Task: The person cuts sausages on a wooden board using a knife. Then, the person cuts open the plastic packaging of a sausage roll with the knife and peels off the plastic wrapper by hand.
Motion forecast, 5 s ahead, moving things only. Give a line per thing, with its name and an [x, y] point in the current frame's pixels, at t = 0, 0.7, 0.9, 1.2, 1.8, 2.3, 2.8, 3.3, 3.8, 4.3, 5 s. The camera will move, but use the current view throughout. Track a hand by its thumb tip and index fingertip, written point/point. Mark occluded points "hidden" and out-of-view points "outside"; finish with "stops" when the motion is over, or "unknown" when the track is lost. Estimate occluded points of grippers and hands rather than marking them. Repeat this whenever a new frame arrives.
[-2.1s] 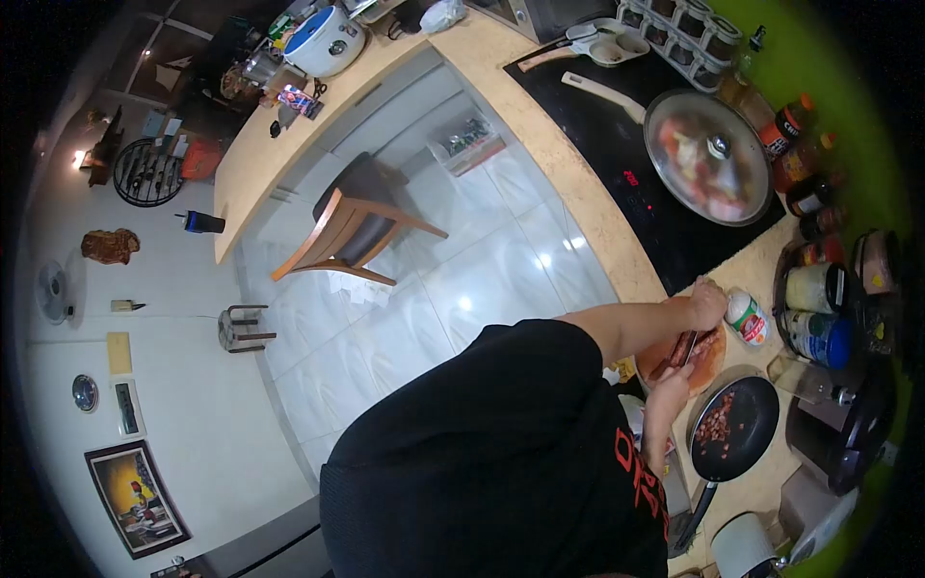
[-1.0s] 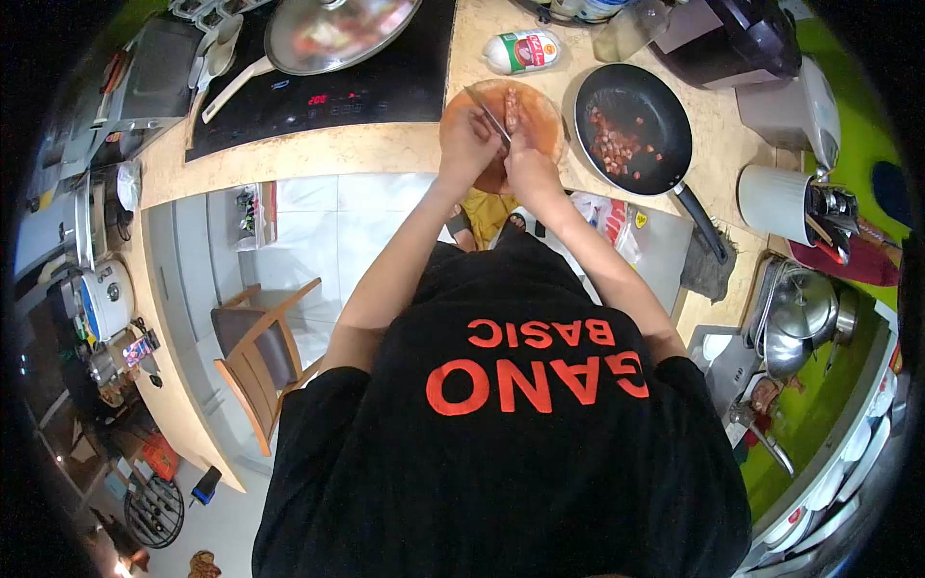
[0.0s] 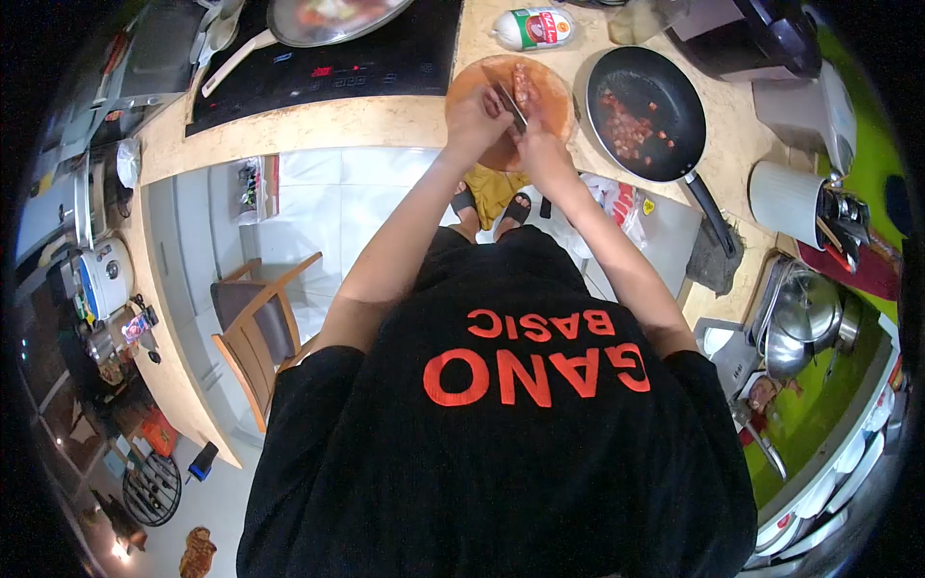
large kitchen knife: [517, 117] [596, 134] [604, 155] [601, 154] [575, 135] [558, 137] [523, 144] [521, 143] [509, 136] stops
reddish sausage piece: [493, 105] [511, 100] [512, 104] [510, 112] [504, 127] [507, 138] [502, 140] [506, 142] hidden hidden hidden
left hand: [510, 113]/[495, 105] [506, 71]/[501, 63] [505, 98]/[515, 86] [514, 133]/[531, 130] [479, 148]/[490, 133] [482, 135]/[492, 124] [501, 156]/[503, 144] [501, 156]/[503, 143] [481, 146]/[484, 134] [514, 66]/[490, 29] [507, 68]/[479, 40]
right hand: [527, 138]/[529, 129] [585, 150]/[596, 145] [593, 170]/[603, 165] [595, 174]/[599, 165] [573, 153]/[573, 148] [571, 160]/[574, 151] [540, 169]/[541, 154] [541, 169]/[539, 153] [530, 153]/[531, 143] stops

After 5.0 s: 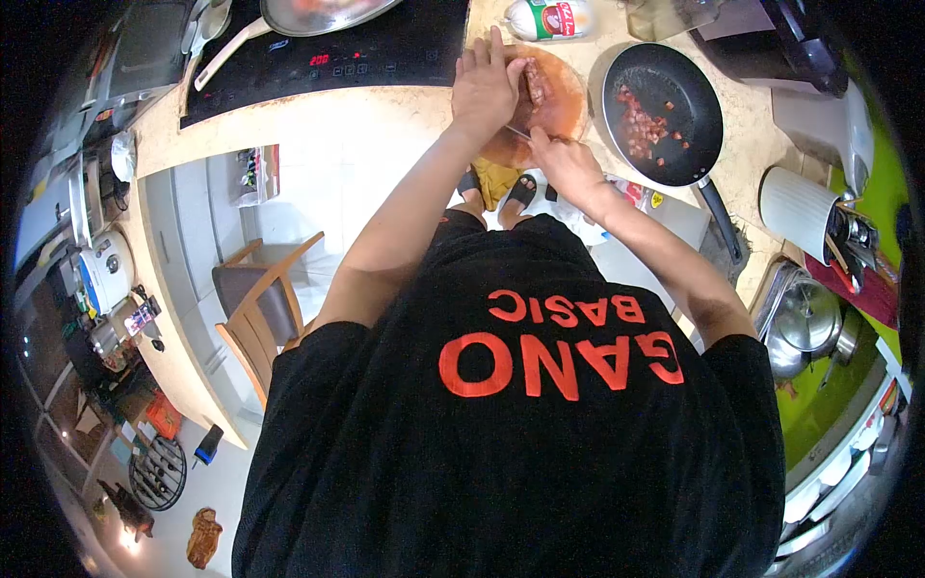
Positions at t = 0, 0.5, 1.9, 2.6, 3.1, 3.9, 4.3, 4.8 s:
large kitchen knife: [525, 137] [523, 129] [591, 165] [576, 150] [547, 152] [547, 139] [534, 148] [522, 131]
left hand: [520, 62]/[490, 31] [471, 51]/[458, 36] [519, 77]/[521, 58] [504, 139]/[498, 125] [505, 134]/[503, 117] [509, 128]/[505, 114] [498, 133]/[494, 122] [494, 137]/[491, 127]
right hand: [541, 151]/[544, 142] [536, 144]/[543, 136] [602, 190]/[610, 187] [587, 181]/[595, 171] [554, 179]/[560, 167] [552, 168]/[561, 164] [540, 172]/[549, 166] [530, 154]/[536, 150]

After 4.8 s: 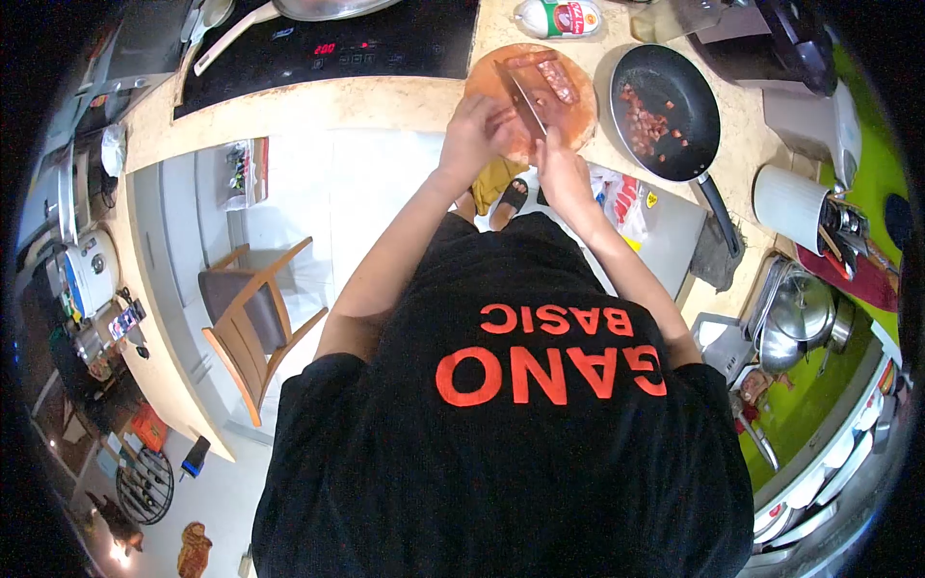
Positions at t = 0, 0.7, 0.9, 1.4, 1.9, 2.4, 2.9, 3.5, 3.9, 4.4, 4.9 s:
large kitchen knife: [535, 123] [524, 121] [525, 134] [524, 136] [521, 125] [511, 107] [515, 130] [578, 144] [568, 154] [548, 152] [687, 170]
reddish sausage piece: [507, 114] [505, 119] [501, 123] [508, 110] [512, 104] [524, 100] [517, 103] [524, 104] [517, 105] [519, 100] [681, 112]
left hand: [508, 127]/[505, 117] [501, 130]/[499, 117] [493, 130]/[488, 121] [495, 125]/[492, 116] [495, 118]/[489, 109] [499, 119]/[491, 109] [487, 121]/[486, 115] [493, 125]/[488, 116] [517, 117]/[510, 92] [522, 119]/[517, 81] [667, 128]/[682, 92]
right hand: [542, 145]/[548, 142] [531, 138]/[542, 136] [532, 155]/[544, 153] [535, 161]/[539, 154] [532, 148]/[539, 143] [518, 124]/[527, 120] [525, 151]/[530, 144] [585, 166]/[595, 165] [575, 164]/[574, 162] [553, 158]/[550, 155] [685, 178]/[681, 182]

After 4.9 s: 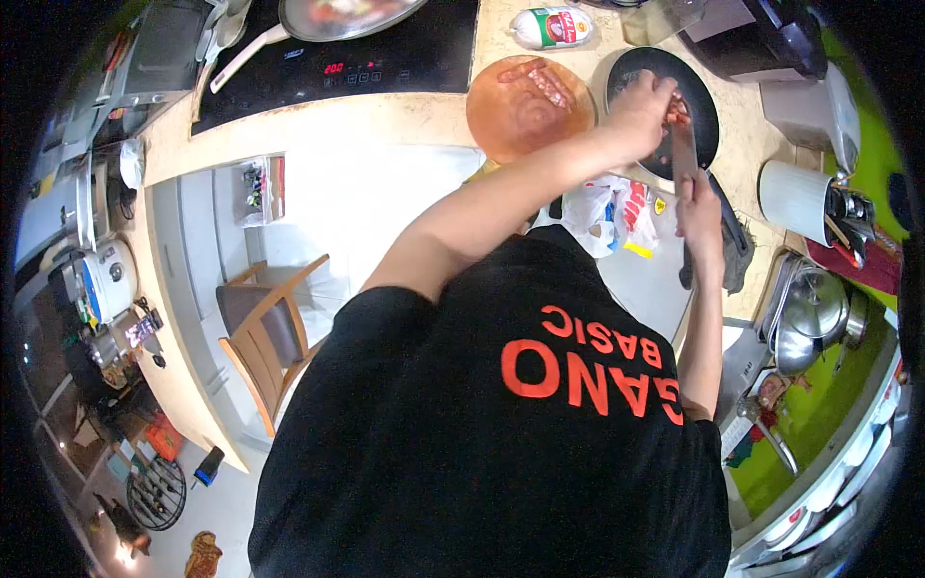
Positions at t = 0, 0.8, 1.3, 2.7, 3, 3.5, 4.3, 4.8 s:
large kitchen knife: [685, 166] [714, 194] [728, 224] [670, 181] [577, 165] [572, 138] [535, 133] [533, 128]
reddish sausage piece: [675, 110] [651, 124] stops
reddish sausage piece: [520, 71] [534, 72] hidden [532, 71] [513, 107] [519, 122] stops
left hand: [661, 125]/[672, 89] [530, 102]/[544, 94] [624, 85]/[629, 79] [533, 78]/[537, 63] [506, 124]/[503, 104] [502, 121]/[506, 103] [511, 129]/[509, 117] [511, 129]/[508, 117]
right hand: [683, 174]/[680, 179] [709, 200]/[706, 196] [720, 231]/[713, 230] [666, 193]/[661, 194] [588, 188]/[590, 176] [583, 163]/[586, 150] [544, 154]/[551, 149] [549, 150]/[552, 141]

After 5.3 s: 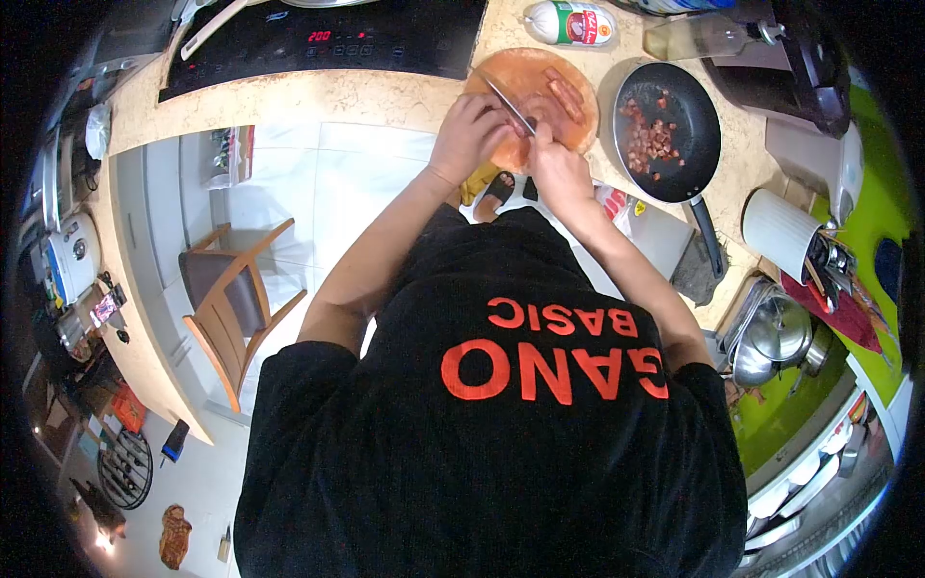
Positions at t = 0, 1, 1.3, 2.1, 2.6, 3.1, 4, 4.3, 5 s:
large kitchen knife: [523, 123] [518, 116] [511, 117] [520, 116] [589, 188] [573, 159] [556, 146] [555, 131] [543, 140]
left hand: [506, 130]/[506, 118] [526, 48]/[516, 33] [520, 49]/[513, 32] [509, 134]/[516, 123] [520, 123]/[529, 104] [511, 126]/[506, 100] [522, 121]/[523, 107] [518, 124]/[516, 109] [510, 131]/[506, 117]
right hand: [541, 149]/[545, 140] [529, 139]/[534, 126] [522, 136]/[530, 126] [530, 145]/[541, 120] [601, 215]/[605, 205] [577, 184]/[582, 167] [564, 173]/[567, 167] [554, 156]/[561, 154] [545, 164]/[555, 162]

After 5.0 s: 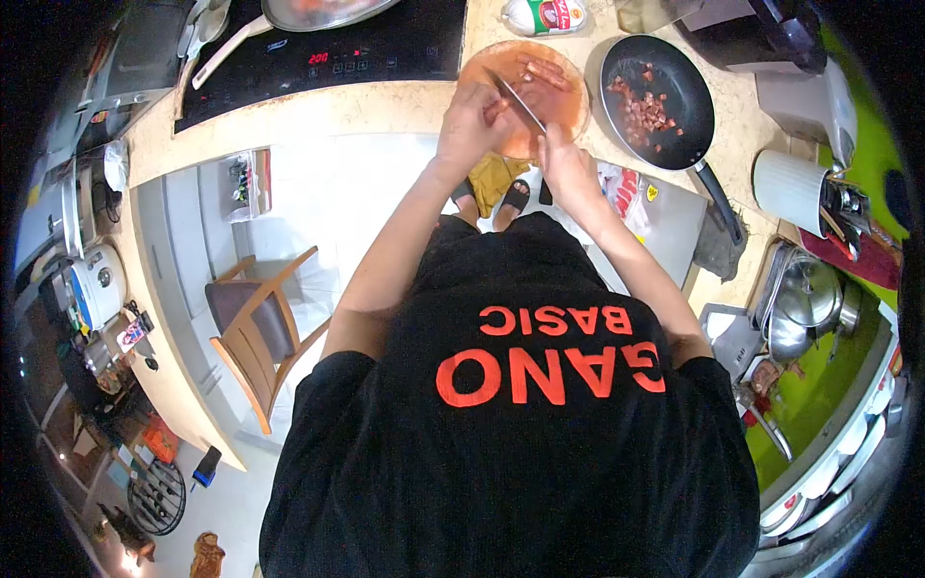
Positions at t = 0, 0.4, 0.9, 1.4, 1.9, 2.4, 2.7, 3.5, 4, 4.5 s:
large kitchen knife: [536, 120] [527, 118] [530, 131] [529, 123] [518, 131] [520, 134] [511, 129] [678, 124] [600, 145] [559, 146]
reddish sausage piece: [499, 108] [500, 104] [502, 104] [501, 103] [514, 94] [513, 96] [516, 91] [517, 97] [524, 88] [518, 96]
left hand: [503, 116]/[497, 103] [503, 111]/[499, 98] [499, 119]/[493, 108] [494, 118]/[485, 107] [491, 122]/[488, 113] [487, 124]/[483, 116] [489, 123]/[484, 117] [502, 107]/[508, 95] [546, 95]/[530, 69] [526, 121]/[507, 66]
right hand: [542, 142]/[552, 140] [535, 133]/[544, 129] [538, 150]/[548, 145] [538, 145]/[546, 143] [534, 149]/[537, 143] [529, 153]/[539, 148] [524, 153]/[529, 140] [680, 140]/[685, 138] [610, 167]/[612, 169] [567, 161]/[566, 157]

